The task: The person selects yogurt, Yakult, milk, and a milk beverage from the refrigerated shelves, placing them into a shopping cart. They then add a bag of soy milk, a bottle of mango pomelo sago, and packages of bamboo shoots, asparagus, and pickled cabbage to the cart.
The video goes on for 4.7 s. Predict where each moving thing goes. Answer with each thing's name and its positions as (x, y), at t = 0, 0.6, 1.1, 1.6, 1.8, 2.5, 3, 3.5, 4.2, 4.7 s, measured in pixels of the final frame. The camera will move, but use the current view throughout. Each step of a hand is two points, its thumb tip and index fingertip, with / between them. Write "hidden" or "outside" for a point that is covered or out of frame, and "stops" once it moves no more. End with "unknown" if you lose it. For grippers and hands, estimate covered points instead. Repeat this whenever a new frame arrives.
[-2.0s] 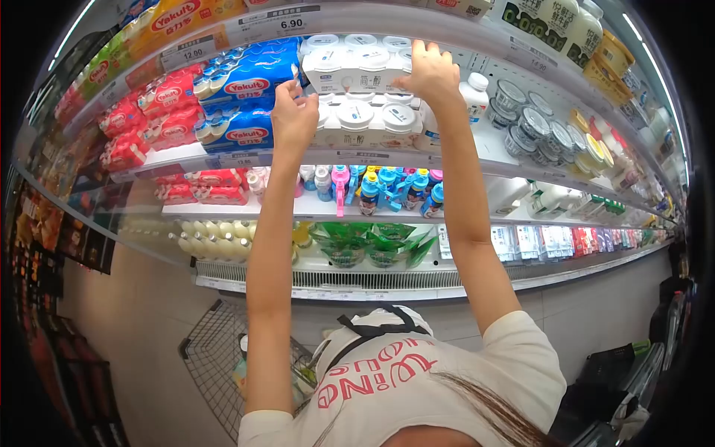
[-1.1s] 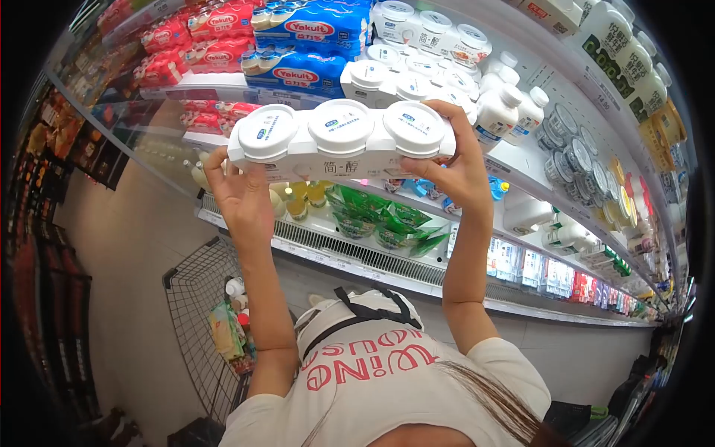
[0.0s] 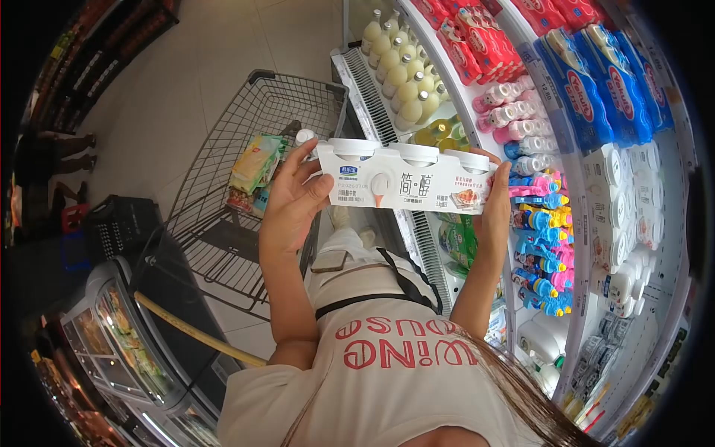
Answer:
white three-cup yogurt pack: (407, 179) (277, 151) (310, 165) (307, 174) (309, 166) stops
blue Yakult pack: (620, 89) (620, 89) (620, 89) (620, 89) (620, 89) (619, 90) (623, 88) (481, 131) (346, 112) (258, 125)
left hand: (326, 176)/(313, 143) (265, 181)/(250, 163) (305, 184)/(287, 172) (306, 197)/(290, 183) (301, 172)/(291, 162) (588, 36)/(584, 23) (591, 33)/(594, 18) (425, 94)/(414, 69) (268, 137)/(255, 115) (248, 153)/(231, 144)
right hand: (508, 161)/(472, 152) (296, 136)/(285, 108) (322, 141)/(312, 132) (314, 145)/(311, 138) (338, 171)/(338, 154) (632, 141)/(643, 154) (639, 139)/(650, 150) (542, 167)/(529, 159) (422, 92)/(414, 87) (270, 97)/(271, 84)

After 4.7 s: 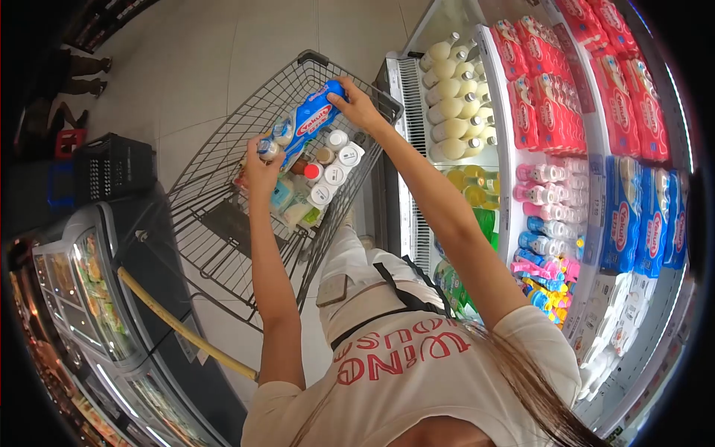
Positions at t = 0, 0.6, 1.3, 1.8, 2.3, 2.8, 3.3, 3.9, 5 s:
blue Yakult pack: (304, 124) (327, 128) stops
red Yakult pack: (648, 110) (648, 110) (648, 110) (648, 110) (647, 111) (642, 98) (507, 172) (472, 214) (315, 131)
left hand: (284, 153)/(266, 135) (313, 148)/(304, 142) (323, 149)/(319, 140) (573, 131)/(576, 112) (635, 63)/(631, 58) unknown
right hand: (328, 97)/(333, 81) (336, 109)/(334, 97) (375, 161)/(372, 156) (603, 201)/(610, 188) (648, 142)/(655, 158) (655, 155)/(667, 165) (584, 251)/(575, 228) (560, 297)/(555, 280) (331, 99)/(325, 91)

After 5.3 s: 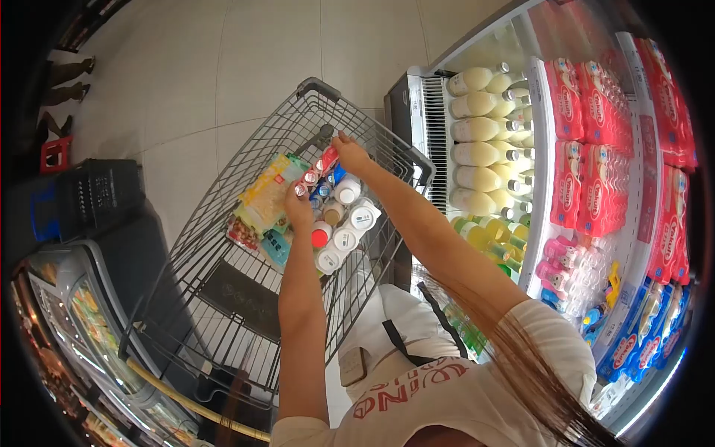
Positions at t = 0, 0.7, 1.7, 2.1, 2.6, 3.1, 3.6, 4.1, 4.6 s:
red Yakult pack: (318, 170) (295, 127) stops
wire shopping cart with yellow handle: (279, 246) (313, 271) (308, 308) (302, 318) (314, 341) (314, 361) (318, 393) (335, 409) (341, 423)
left hand: (308, 194)/(297, 180) (381, 301)/(371, 282) (352, 335)/(342, 330) (341, 352)/(332, 342) (335, 384)/(328, 377) (340, 398)/(335, 391) (353, 420)/(349, 416) (361, 435)/(357, 432) outside/(364, 445)
right hand: (339, 152)/(335, 140) (393, 342)/(394, 336) (414, 381)/(415, 378) (369, 400)/(366, 398) (387, 400)/(384, 398) (389, 400)/(388, 398) (383, 417)/(383, 415) (385, 433)/(384, 431) (391, 441)/(390, 439)

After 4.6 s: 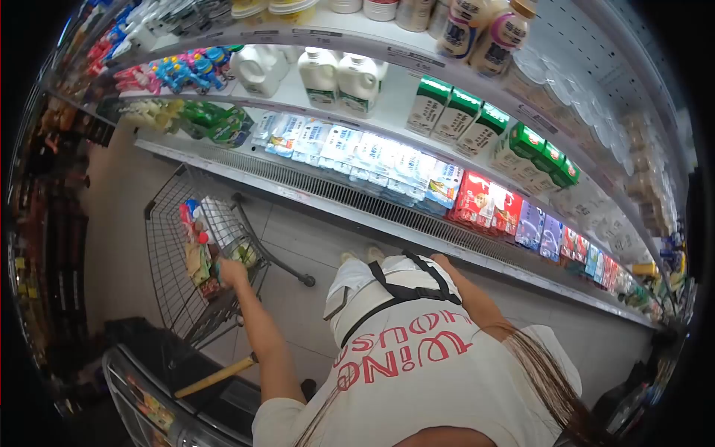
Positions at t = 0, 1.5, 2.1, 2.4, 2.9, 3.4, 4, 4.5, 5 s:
wire shopping cart with yellow handle: (201, 263) (267, 298) stops
white jug with green cap: (258, 69) (258, 69) (258, 69) (252, 68) (258, 64) (257, 82) (319, 198) (341, 212) (264, 238)
left hand: (231, 261)/(223, 260) (328, 317)/(325, 321) (347, 80)/(336, 67) (260, 77)/(241, 73) (241, 66)/(228, 52) (240, 86)/(216, 69) (306, 229)/(312, 217) (330, 249)/(338, 234) (280, 257)/(246, 247)
right hand: (425, 260)/(427, 261) (381, 194)/(379, 193) (368, 78)/(379, 70) (318, 94)/(325, 87) (253, 72)/(260, 62) (253, 78)/(260, 76) (300, 161)/(305, 167) (325, 172)/(325, 175) (252, 230)/(251, 220)

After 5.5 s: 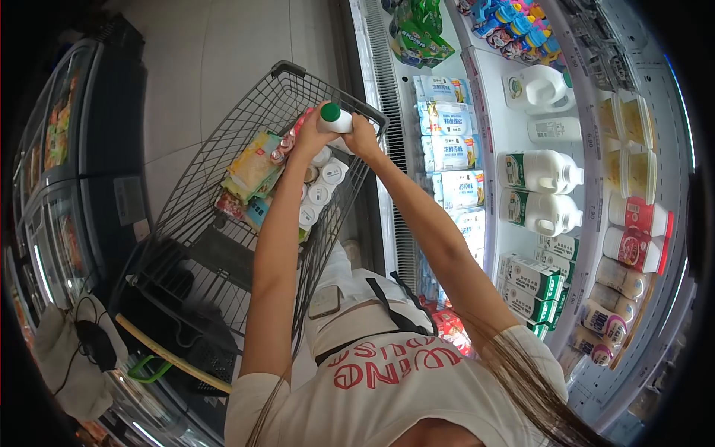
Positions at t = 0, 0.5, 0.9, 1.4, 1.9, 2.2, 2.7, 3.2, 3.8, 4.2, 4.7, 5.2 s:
white jug with green cap: (336, 121) (339, 147) (335, 146) stops
milk jug with white cap and green label: (544, 212) (544, 212) (544, 212) (544, 212) (540, 210) (519, 227) (519, 255) (468, 266) (440, 250) (375, 131) (342, 115) (347, 137)
left hand: (338, 134)/(329, 103) (334, 149)/(338, 123) (334, 152)/(331, 121) (444, 224)/(450, 210) (533, 219)/(539, 201) (512, 230)/(532, 211) (515, 282)/(540, 251) (494, 297)/(492, 260) (461, 301)/(454, 245) (396, 171)/(382, 122) (348, 125)/(341, 94) (350, 145)/(341, 115)
right hand: (342, 130)/(347, 121) (334, 153)/(349, 141) (334, 156)/(347, 140) (442, 257)/(444, 249) (544, 225)/(547, 223) (521, 254)/(529, 247) (541, 284)/(548, 281) (532, 282)/(525, 263) (499, 270)/(491, 259) (401, 170)/(414, 162) (359, 127)/(362, 120) (342, 148)/(361, 127)

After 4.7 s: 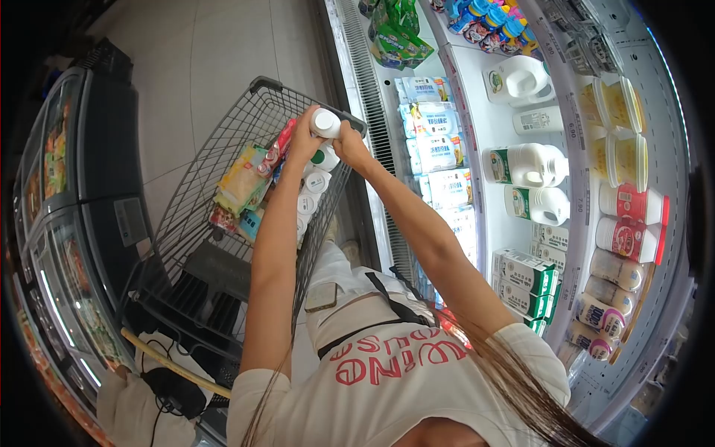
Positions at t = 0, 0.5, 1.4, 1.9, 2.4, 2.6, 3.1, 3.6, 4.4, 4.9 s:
wire shopping cart with yellow handle: (246, 218) (246, 218) (232, 237) (250, 238) (263, 279) (258, 293) (277, 311) (269, 310) stops
milk jug with white cap and green label: (324, 126) (332, 147) (338, 152) stops
green and white milk beverage carton: (521, 302) (521, 302) (521, 302) (521, 302) (521, 302) (521, 302) (521, 302) (519, 304) (493, 382) (425, 397)
left hand: (328, 137)/(317, 107) (333, 156)/(322, 126) (313, 304)/(300, 297) (323, 320)/(313, 314) (335, 353)/(326, 349) (333, 364)/(326, 361) (337, 381)/(332, 380) (457, 368)/(464, 358) (471, 425)/(484, 395) outside/(432, 429)
right hand: (338, 138)/(341, 131) (325, 159)/(343, 136) (315, 308)/(305, 296) (314, 319)/(313, 313) (329, 356)/(327, 352) (334, 369)/(330, 366) (459, 377)/(475, 370) (525, 341)/(539, 341) (499, 431)/(517, 416) (472, 442)/(461, 423)

